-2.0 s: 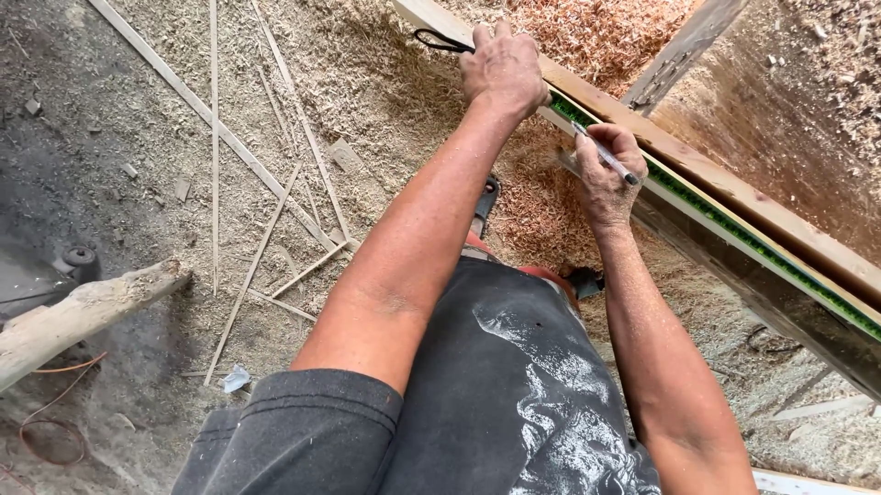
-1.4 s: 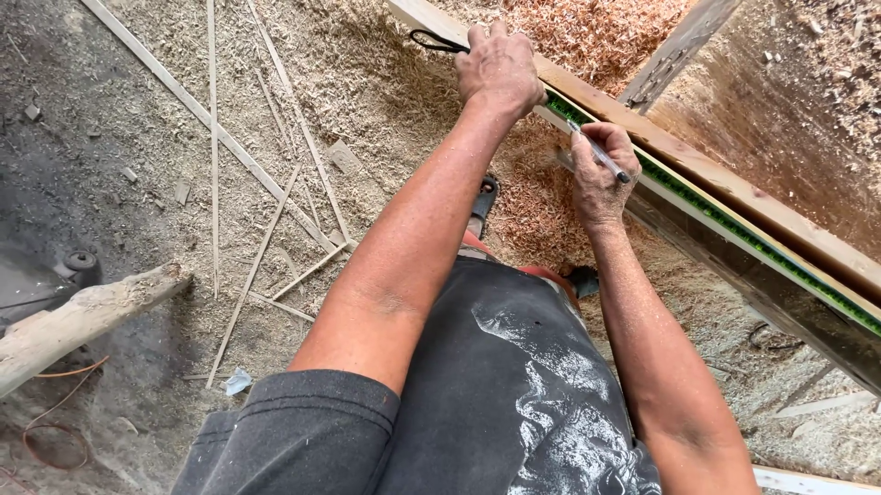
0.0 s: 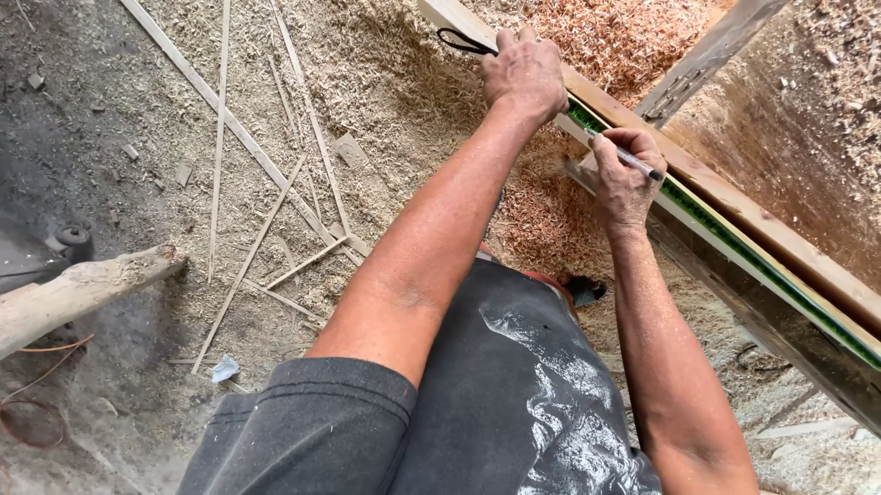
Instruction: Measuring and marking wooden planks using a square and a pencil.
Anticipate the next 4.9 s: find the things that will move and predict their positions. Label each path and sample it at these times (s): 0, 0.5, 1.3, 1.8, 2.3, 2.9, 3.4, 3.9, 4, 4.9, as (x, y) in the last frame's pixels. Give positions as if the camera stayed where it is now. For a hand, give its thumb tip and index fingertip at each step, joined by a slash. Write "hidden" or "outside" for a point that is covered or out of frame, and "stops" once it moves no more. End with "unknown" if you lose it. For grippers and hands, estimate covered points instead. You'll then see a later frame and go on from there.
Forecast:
green tape measure with black strap: (555, 94) (554, 96) (555, 97) (554, 95) (553, 96) (546, 99) (533, 95) (506, 88) (527, 93) (438, 208)
white marking pen with black cap: (626, 155) (607, 152) (610, 153) (612, 151) (612, 150) (639, 268) (680, 333) (755, 276) (764, 290) (698, 359)
left hand: (546, 104)/(537, 78) (546, 99)/(535, 75) (547, 96)/(536, 74) (548, 98)/(537, 75) (549, 100)/(538, 72) (550, 108)/(535, 81) (560, 110)/(529, 83) (543, 113)/(517, 82) (548, 113)/(520, 86) (458, 225)/(456, 211)
right hand: (597, 139)/(600, 139) (582, 132)/(588, 132) (584, 134)/(588, 133) (585, 132)/(588, 132) (585, 130)/(589, 130) (646, 246)/(618, 267) (711, 311)/(685, 309) (766, 257)/(747, 270) (770, 258)/(757, 270) (710, 342)/(699, 343)

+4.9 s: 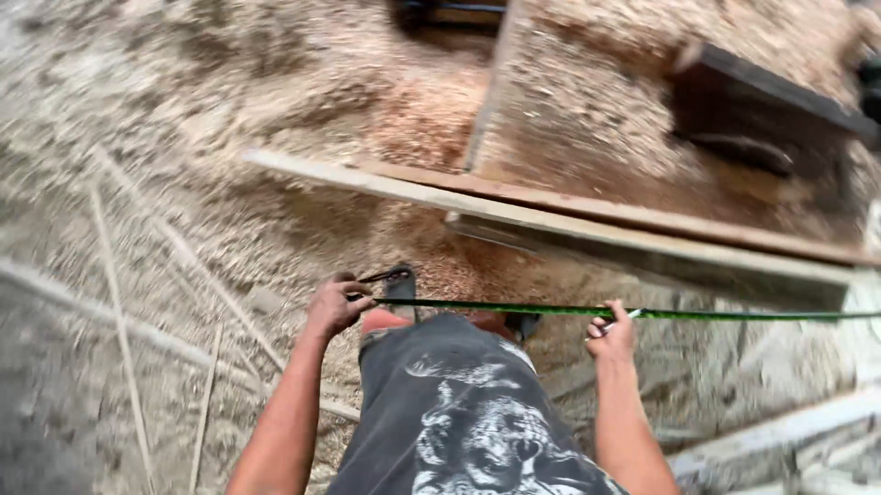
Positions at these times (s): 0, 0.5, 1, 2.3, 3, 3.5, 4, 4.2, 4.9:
green tape measure with black strap: (352, 298) (430, 306) (557, 365) outside outside outside outside hidden hidden
white marking pen with black cap: (619, 320) (641, 433) (640, 488) outside hidden hidden hidden hidden hidden
left hand: (373, 303)/(368, 293) (448, 317)/(442, 310) (581, 386)/(573, 377) outside outside outside outside outside (770, 477)/(751, 469)
right hand: (618, 302)/(612, 307) (651, 412)/(636, 411) (650, 468)/(641, 468) outside outside outside outside outside outside

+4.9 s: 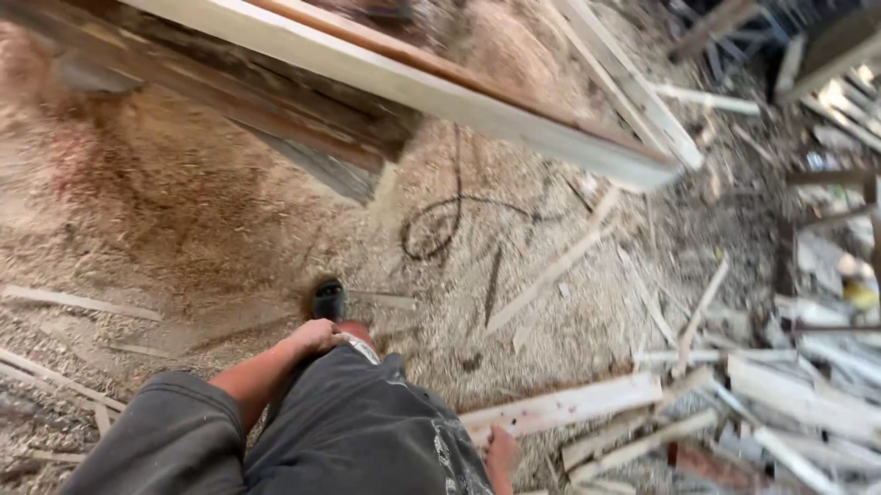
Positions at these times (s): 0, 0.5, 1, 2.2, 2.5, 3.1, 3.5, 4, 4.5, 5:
white marking pen with black cap: hidden (485, 272) (469, 57) hidden hidden outside outside hidden hidden hidden
left hand: (347, 341)/(339, 340) (273, 286)/(269, 290) (280, 298)/(279, 300) (266, 269)/(274, 269) (197, 262)/(209, 269) outside outside outside outside outside
right hand: (494, 421)/(487, 436) (477, 270)/(475, 278) (455, 55)/(456, 69) unknown

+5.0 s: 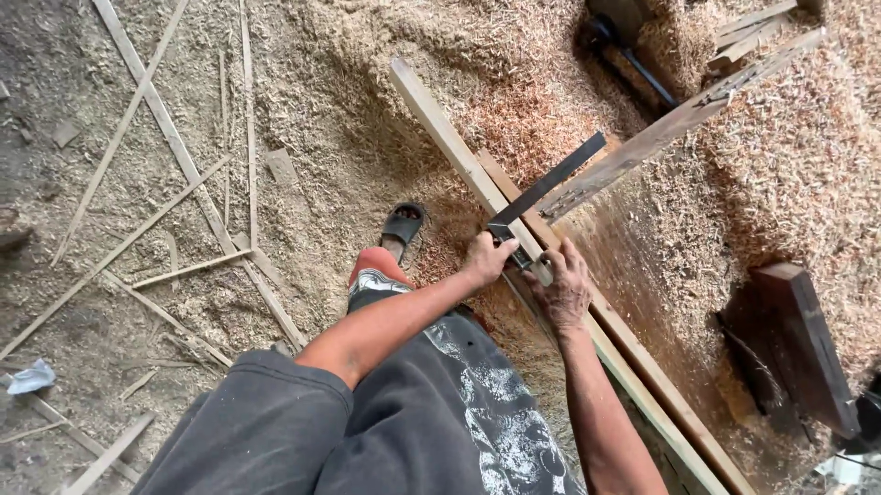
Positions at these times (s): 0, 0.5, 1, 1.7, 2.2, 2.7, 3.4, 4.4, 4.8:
white marking pen with black cap: hidden hidden hidden hidden hidden hidden (533, 196) (501, 214) (609, 217)
metal try square: (534, 193) (535, 190) (539, 189) (535, 187) (536, 184) (536, 182) (541, 181) (551, 176) (541, 186)
left hand: (517, 243)/(505, 245) (516, 241)/(508, 245) (501, 257)/(493, 240) (534, 255)/(560, 231) (539, 249)/(563, 230) (540, 255)/(563, 229) (533, 242)/(536, 239) (535, 207)/(544, 225) (537, 243)/(551, 234)
right hand: (525, 274)/(547, 252) (521, 272)/(549, 251) (519, 267)/(563, 251) (533, 269)/(566, 246) (535, 273)/(569, 248) (545, 269)/(582, 243) (544, 185)/(531, 191) (501, 204)/(501, 205) (590, 217)/(580, 213)

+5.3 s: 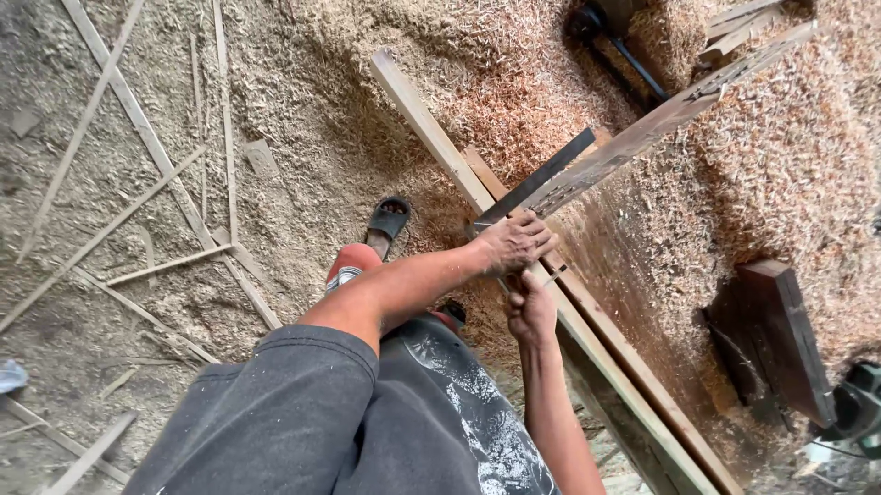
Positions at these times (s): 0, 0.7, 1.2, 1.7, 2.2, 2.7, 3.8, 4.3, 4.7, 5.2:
white marking pen with black cap: (551, 278) (542, 271) (542, 269) (540, 269) (541, 271) (539, 199) (465, 217) hidden hidden hidden
metal try square: (526, 187) (520, 180) (521, 177) (519, 176) (521, 177) (518, 176) (530, 174) (519, 181) (458, 245) (379, 327)
left hand: (533, 254)/(552, 237) (533, 246)/(552, 230) (530, 246)/(546, 233) (531, 245)/(550, 230) (531, 248)/(548, 233) (527, 248)/(535, 237) (514, 222)/(527, 208) (525, 247)/(546, 235) (438, 208)/(451, 186) (358, 332)/(362, 320)
right hand: (525, 270)/(521, 273) (513, 262)/(517, 264) (516, 255)/(515, 260) (518, 254)/(513, 259) (525, 260)/(517, 265) (565, 192)/(547, 207) (459, 217)/(459, 208) (643, 296)/(636, 294) unknown

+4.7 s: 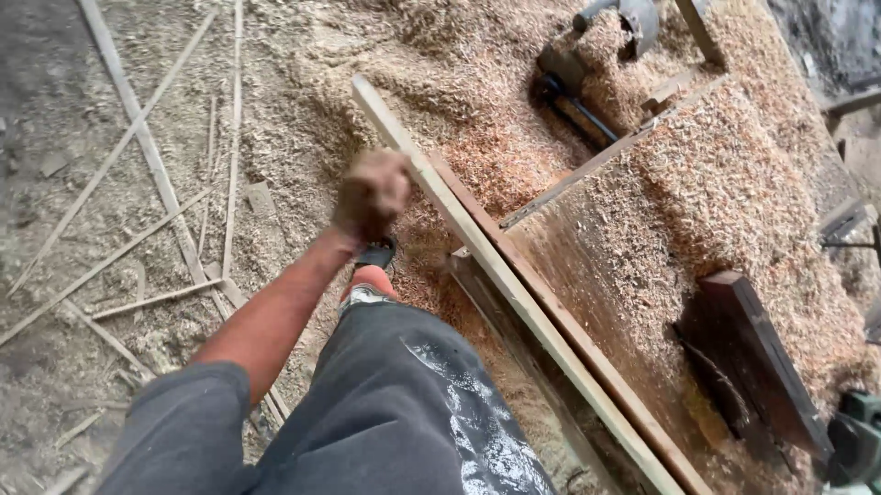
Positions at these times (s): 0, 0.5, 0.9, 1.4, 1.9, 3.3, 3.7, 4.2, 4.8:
white marking pen with black cap: hidden hidden (417, 296) (484, 265) (489, 232) (482, 229) (428, 182) (424, 205) (437, 164)
metal try square: (424, 235) (345, 310) (403, 271) (440, 245) (462, 216) (448, 221) (446, 218) (434, 224) (441, 218)
left hand: (395, 175)/(407, 159) (324, 311)/(330, 303) (392, 298)/(392, 286) (444, 273)/(455, 267) (501, 223)/(469, 228) (473, 232)/(456, 211) (472, 230)/(452, 213) (479, 229)/(450, 212) (467, 229)/(452, 211)

